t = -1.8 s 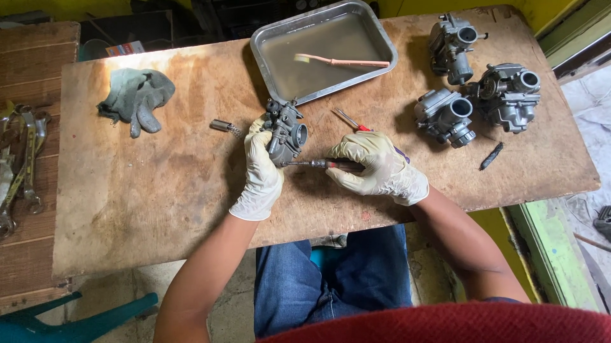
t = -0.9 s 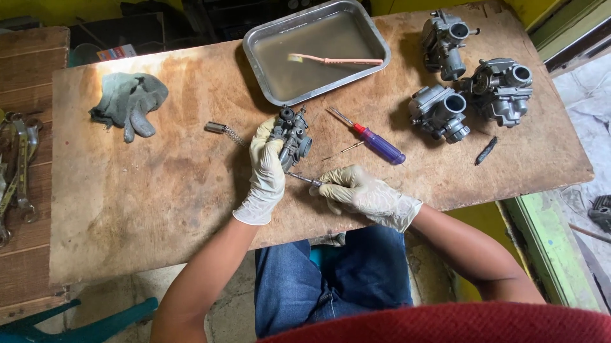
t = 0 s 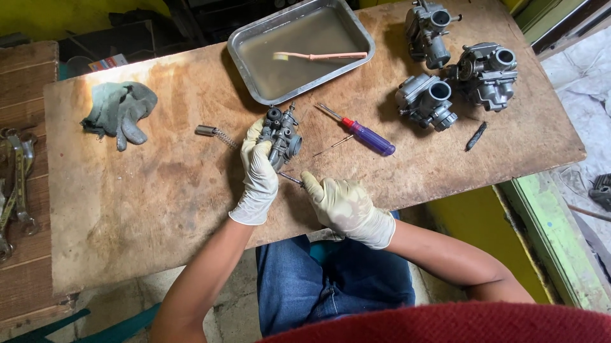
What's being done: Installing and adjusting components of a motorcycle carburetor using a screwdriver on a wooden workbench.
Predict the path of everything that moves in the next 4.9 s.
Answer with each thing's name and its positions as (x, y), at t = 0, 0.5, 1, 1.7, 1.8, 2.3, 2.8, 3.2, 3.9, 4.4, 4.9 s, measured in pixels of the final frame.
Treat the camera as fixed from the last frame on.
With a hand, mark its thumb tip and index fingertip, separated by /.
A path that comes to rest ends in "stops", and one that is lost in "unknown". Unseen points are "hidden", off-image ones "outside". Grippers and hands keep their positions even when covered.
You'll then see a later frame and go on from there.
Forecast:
grey metal carburetor: (281, 137) (288, 141) (292, 145) (287, 141) (287, 144) (269, 136) (275, 138) (284, 146) (282, 130) (296, 135) (301, 139)
dark brown-handled screwdriver: (304, 184) (312, 189) (309, 195) (300, 183) (296, 180) (320, 176) (327, 179) (332, 180) (339, 182) stops
left hand: (271, 143)/(271, 117) (277, 141)/(285, 119) (268, 142)/(277, 126) (273, 136)/(283, 118) (271, 135)/(284, 125) (244, 131)/(251, 126) (250, 132)/(258, 123) (270, 150)/(278, 118) (235, 155)/(213, 103) (250, 136)/(273, 113) (273, 152)/(285, 122)
right hand: (318, 193)/(304, 174) (308, 192)/(317, 210) (311, 201)/(298, 186) (317, 197)/(324, 192) (320, 192)/(319, 185) (329, 189)/(319, 164) (327, 188)/(326, 155) (285, 182)/(290, 125) (282, 142)/(274, 119) (306, 141)/(288, 115) (302, 132)/(292, 116)

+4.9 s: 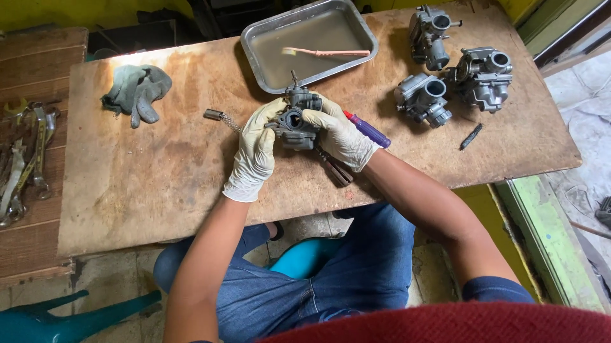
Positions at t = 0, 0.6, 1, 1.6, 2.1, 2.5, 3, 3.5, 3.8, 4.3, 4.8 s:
grey metal carburetor: (298, 120) (298, 123) (296, 126) (292, 127) (296, 125) (293, 129) (284, 130) (279, 133) (273, 136) (272, 145) (275, 153)
left hand: (270, 128)/(284, 103) (305, 145)/(285, 100) (304, 145)/(285, 103) (294, 135)/(282, 108) (287, 135)/(277, 98) (284, 133)/(280, 106) (273, 128)/(274, 111) (260, 130)/(262, 106) (263, 125)/(263, 94) (287, 142)/(288, 110) (296, 171)/(295, 132)
right hand: (300, 113)/(292, 99) (301, 129)/(288, 102) (301, 133)/(286, 101) (298, 137)/(285, 111) (296, 137)/(285, 108) (292, 139)/(282, 109) (280, 146)/(277, 119) (275, 151)/(273, 121) (268, 155)/(265, 121) (288, 164)/(282, 127) (345, 173)/(343, 158)

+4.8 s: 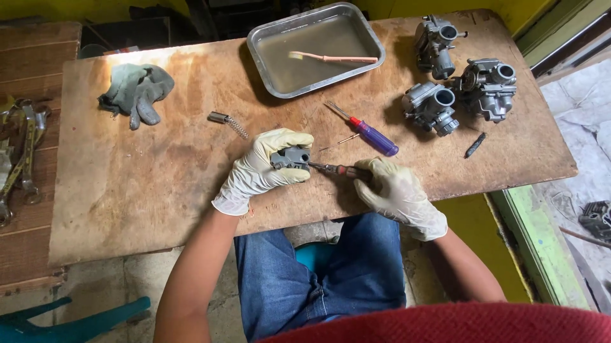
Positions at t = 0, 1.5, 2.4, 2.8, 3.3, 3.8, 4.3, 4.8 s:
grey metal carburetor: (290, 160) (291, 169) (312, 172) (309, 166) (311, 159) (314, 156) (318, 163) (313, 162)
dark brown-handled screwdriver: (342, 171) (285, 209) (346, 200) (342, 193) (350, 188) (356, 175) stops
left hand: (312, 178)/(311, 138) (309, 178)/(313, 151) (332, 181)/(318, 149) (330, 172)/(316, 142) (320, 165)/(312, 127) (314, 154)/(313, 119) (316, 178)/(324, 120) (321, 179)/(323, 138)
right hand: (357, 181)/(356, 165) (278, 206)/(287, 197) (351, 196)/(342, 214) (356, 192)/(350, 204) (348, 192)/(355, 185) (354, 182)/(354, 170) (357, 193)/(358, 177) (361, 188)/(357, 177)

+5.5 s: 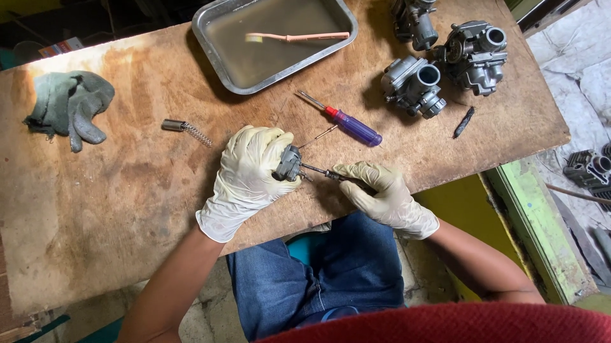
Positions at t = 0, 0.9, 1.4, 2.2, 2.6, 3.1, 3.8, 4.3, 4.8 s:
dark brown-handled screwdriver: (338, 176) (333, 170) (333, 175) (326, 162) stops
purple screwdriver handle: (359, 130) (359, 130) (359, 130) (359, 130) (344, 125) (319, 116) (288, 66) (280, 79) (279, 104)
screwdriver shaft with red collar: (318, 104) (318, 104) (318, 104) (318, 104) (318, 104) (332, 48) (315, 11) (299, 27) hidden
left hand: (305, 171)/(294, 133) (301, 168)/(286, 135) (296, 162)/(286, 137) (291, 164)/(273, 136) (303, 166)/(286, 127) (306, 163)/(274, 101) (298, 72)/(276, 85) (280, 92)/(270, 84) (292, 108)/(273, 111)
right hand: (342, 184)/(339, 169) (338, 173)/(337, 175) (343, 180)/(328, 165) (343, 158)/(336, 136) (327, 117)/(339, 112) (321, 86)/(319, 79) (304, 26)/(296, 31) outside unknown

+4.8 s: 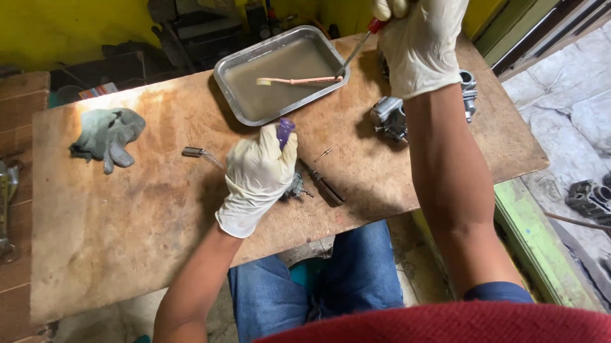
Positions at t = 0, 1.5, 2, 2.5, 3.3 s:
purple screwdriver handle: (284, 132) (282, 142) (285, 145) (288, 151) (295, 163)
screwdriver shaft with red collar: hidden (311, 123) (323, 130) (322, 144) (315, 157)
left hand: (294, 136)/(279, 138) (293, 140)/(285, 129) (297, 143)/(288, 135) (289, 145)/(289, 137) (301, 147)/(300, 145)

